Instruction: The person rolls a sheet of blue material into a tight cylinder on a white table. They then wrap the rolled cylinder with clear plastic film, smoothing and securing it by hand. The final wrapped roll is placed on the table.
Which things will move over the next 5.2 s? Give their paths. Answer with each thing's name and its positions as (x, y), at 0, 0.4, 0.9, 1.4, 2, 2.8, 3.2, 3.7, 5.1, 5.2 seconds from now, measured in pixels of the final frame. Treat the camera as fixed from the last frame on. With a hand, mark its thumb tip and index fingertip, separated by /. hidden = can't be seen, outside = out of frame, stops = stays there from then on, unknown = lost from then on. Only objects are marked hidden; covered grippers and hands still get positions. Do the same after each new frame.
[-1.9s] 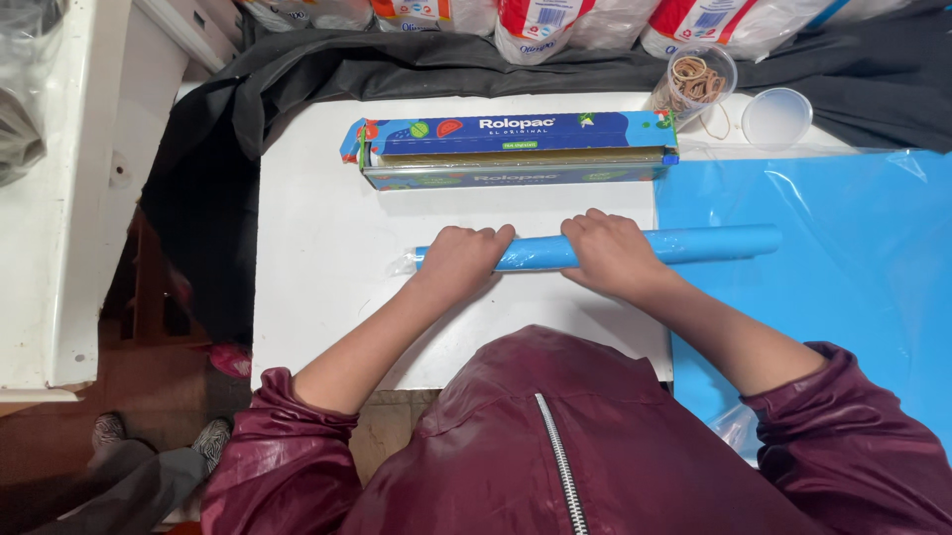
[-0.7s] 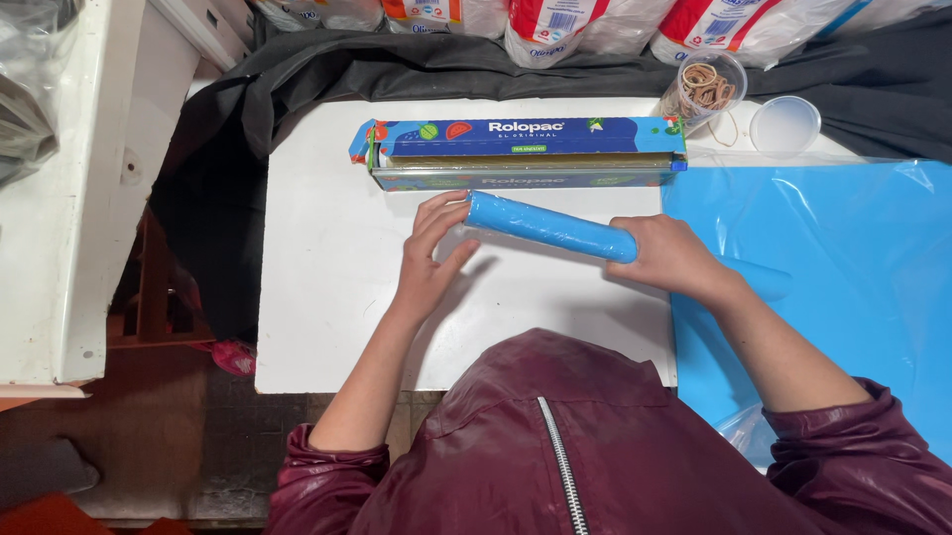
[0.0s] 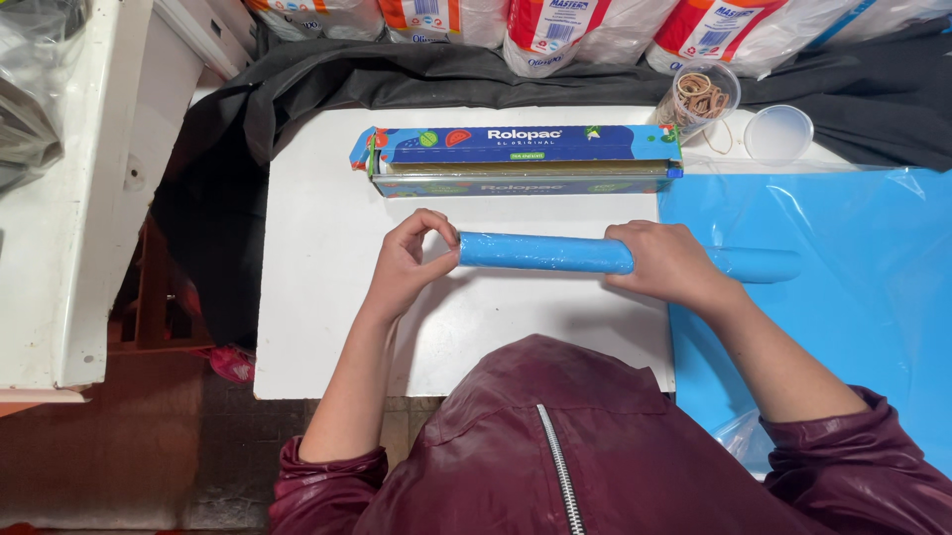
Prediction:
rolled blue sheet: (628, 257) (624, 249) (594, 273) (517, 263) (462, 283) (441, 273) (459, 264) (481, 264) stops
left hand: (465, 252)/(457, 243) (462, 240)/(455, 228) (531, 277)/(561, 230) (477, 278)/(483, 265) (529, 283)/(537, 272) (541, 282)/(558, 262) (519, 296)/(535, 240) (502, 278)/(515, 252) (382, 232)/(379, 216) (377, 211)/(370, 193)
right hand: (603, 276)/(611, 256) (604, 257)/(611, 245) (558, 281)/(564, 259) (635, 252)/(634, 232) (597, 284)/(600, 276) (578, 307)/(591, 303) (607, 311)/(619, 310) (674, 196)/(674, 172) (395, 201)/(376, 193) (420, 210)/(399, 197)

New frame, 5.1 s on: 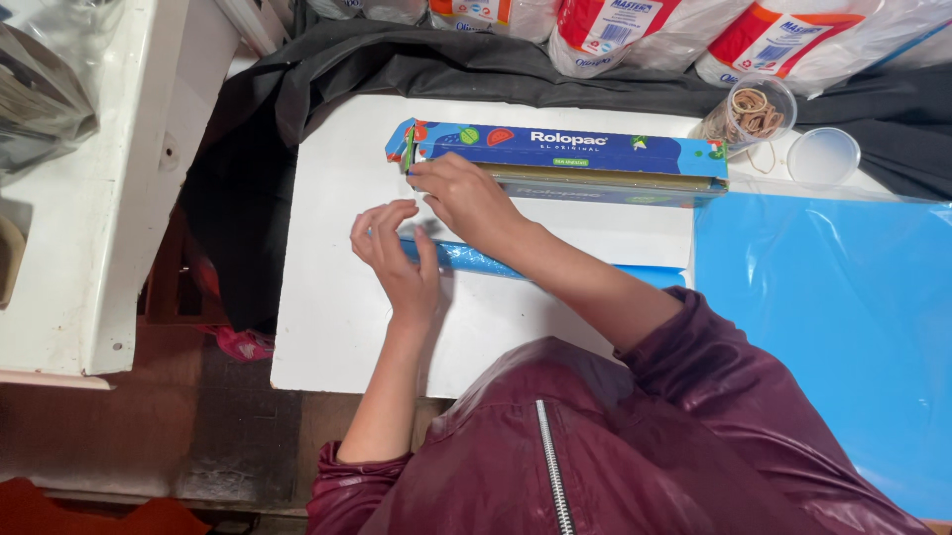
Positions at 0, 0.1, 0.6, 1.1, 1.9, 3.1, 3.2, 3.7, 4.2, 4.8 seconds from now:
Rolopac plastic wrap box: (562, 163) (562, 163) (562, 163) (562, 163) (562, 163) (562, 163) (562, 163) (562, 163) (565, 189) (560, 175)
sheet of clear plastic film: hidden hidden hidden (563, 179) (584, 143) (554, 247) (554, 245) (564, 246) (581, 218) (586, 189)
left hand: (420, 228)/(420, 212) (418, 206)/(412, 188) (444, 173)/(425, 167) (437, 170)/(434, 173) (426, 117)/(427, 130) (416, 269)/(416, 276) (416, 264)/(414, 271) (421, 271)/(418, 282) (409, 220)/(403, 234) (424, 180)/(426, 191)
right hand: (433, 196)/(414, 186) (460, 209)/(442, 194) (731, 193)/(729, 186) (705, 189)/(707, 195) (755, 131)/(753, 144) (704, 298)/(699, 303) (702, 297)/(695, 301) (739, 287)/(736, 295) (805, 242)/(802, 252) (771, 189)/(766, 202)

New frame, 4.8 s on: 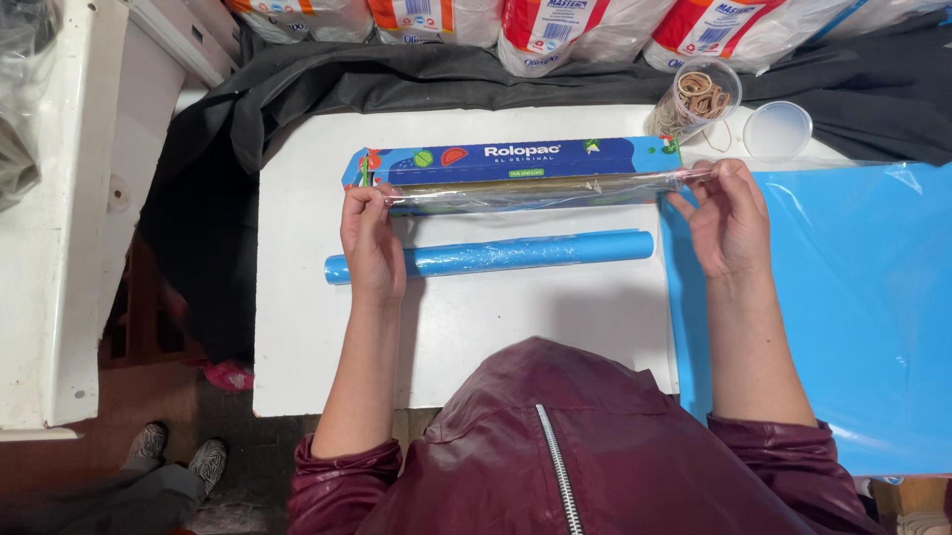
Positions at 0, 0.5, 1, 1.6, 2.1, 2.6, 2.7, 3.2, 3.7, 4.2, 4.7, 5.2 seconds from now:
rolled blue sheet: (489, 256) (489, 256) (489, 256) (491, 248) (490, 247) (490, 247) (490, 247) (475, 248) stops
sheet of clear plastic film: (541, 186) (542, 137) (531, 259) (523, 255) (526, 257) (528, 254) (528, 252) (525, 252) (524, 252) (522, 248) (522, 243) (529, 241)
left hand: (379, 193)/(382, 204) (344, 129)/(344, 143) (377, 306)/(374, 319) (392, 301)/(390, 308) (397, 312)/(395, 318) (398, 299)/(391, 292) (383, 284)/(375, 265) (354, 264)/(355, 236) (345, 265)/(346, 233) (434, 261)/(435, 237) stops
right hand: (723, 166)/(720, 180) (769, 112)/(771, 130) (702, 291)/(705, 299) (677, 284)/(673, 295) (660, 297)/(660, 299) (654, 294)/(654, 299) (655, 294)/(655, 299) (658, 294)/(657, 298) (655, 292)/(655, 296) (650, 291)/(654, 297) (662, 245)/(670, 243) (387, 192)/(382, 188)

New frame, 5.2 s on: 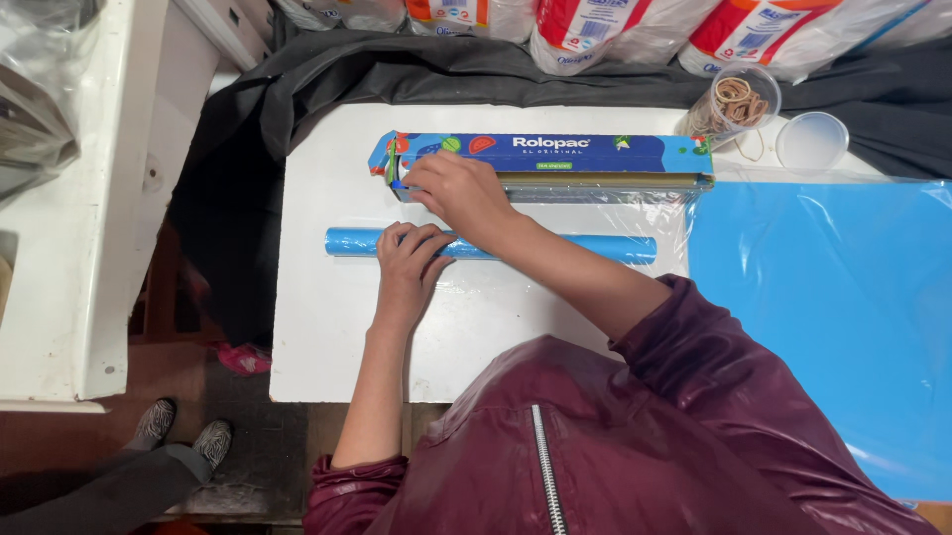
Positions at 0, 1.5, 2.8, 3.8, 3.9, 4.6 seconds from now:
rolled blue sheet: (489, 245) (489, 245) (490, 242) (471, 246) (473, 249) (490, 272)
sheet of clear plastic film: (553, 244) (553, 244) (551, 246) (540, 249) (542, 253) (560, 273)
left hand: (452, 256)/(454, 236) (453, 255)/(457, 235) (439, 248)/(458, 231) (431, 250)/(444, 232) (431, 252)/(444, 234) (434, 290)/(451, 252)
right hand: (414, 188)/(411, 184) (718, 192)/(709, 192) (648, 248)/(647, 235) (688, 226)/(668, 228) (671, 239)/(668, 241) (699, 311)/(715, 219)

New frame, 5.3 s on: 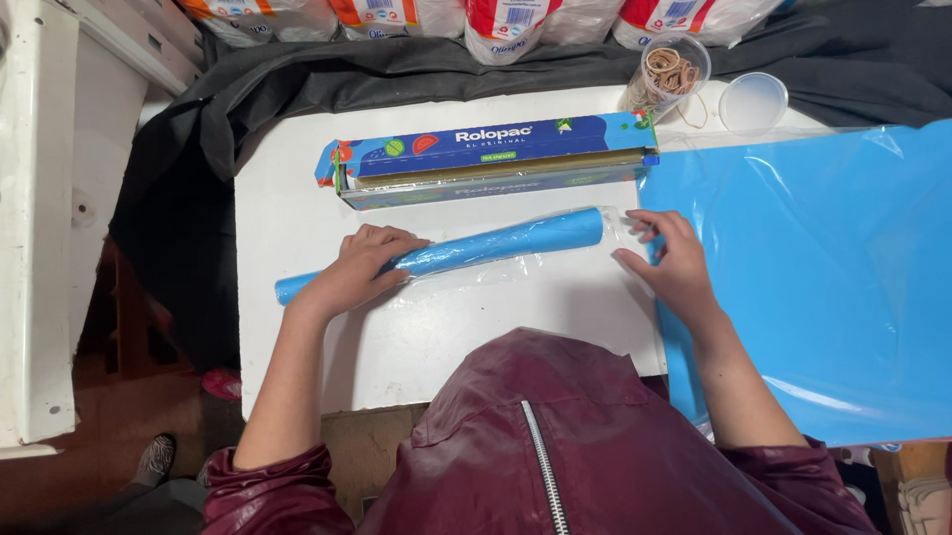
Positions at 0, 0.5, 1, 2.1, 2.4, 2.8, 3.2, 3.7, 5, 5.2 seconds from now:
left hand: (410, 274)/(426, 248) (481, 268)/(485, 239) (442, 271)/(447, 261) (569, 261)/(567, 256) (573, 255)/(566, 252) (543, 258)/(533, 254) (510, 261)/(500, 260) (433, 271)/(427, 270) (491, 239)/(486, 226) (522, 242)/(523, 226)
right hand: (619, 256)/(633, 214) (610, 220)/(614, 218) (613, 248)/(617, 247) (618, 251)/(630, 249) (577, 253)/(587, 242) (573, 237)/(584, 237) (572, 239)/(584, 239) (572, 234)/(583, 233) (572, 222)/(585, 226) (573, 226)/(585, 229)

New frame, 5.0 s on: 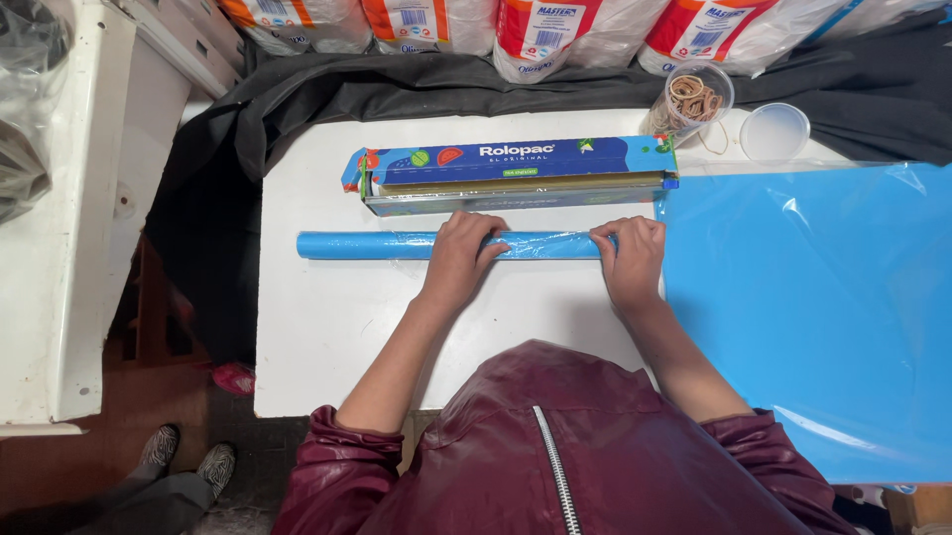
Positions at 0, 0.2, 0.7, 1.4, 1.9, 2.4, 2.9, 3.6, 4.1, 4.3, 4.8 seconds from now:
left hand: (507, 244)/(502, 231) (537, 249)/(538, 233) (548, 238)/(544, 240) (455, 275)/(420, 251) (403, 257)/(403, 256) (395, 232)/(391, 228) (468, 272)/(480, 246) stops
right hand: (588, 232)/(601, 236) (589, 236)/(600, 240) (595, 230)/(598, 230) (552, 267)/(554, 243) (551, 268)/(552, 243) (553, 273)/(556, 252) (651, 228)/(654, 218) (627, 231)/(631, 234) (627, 245)/(628, 242) (631, 260)/(623, 249) (623, 261)/(620, 253)

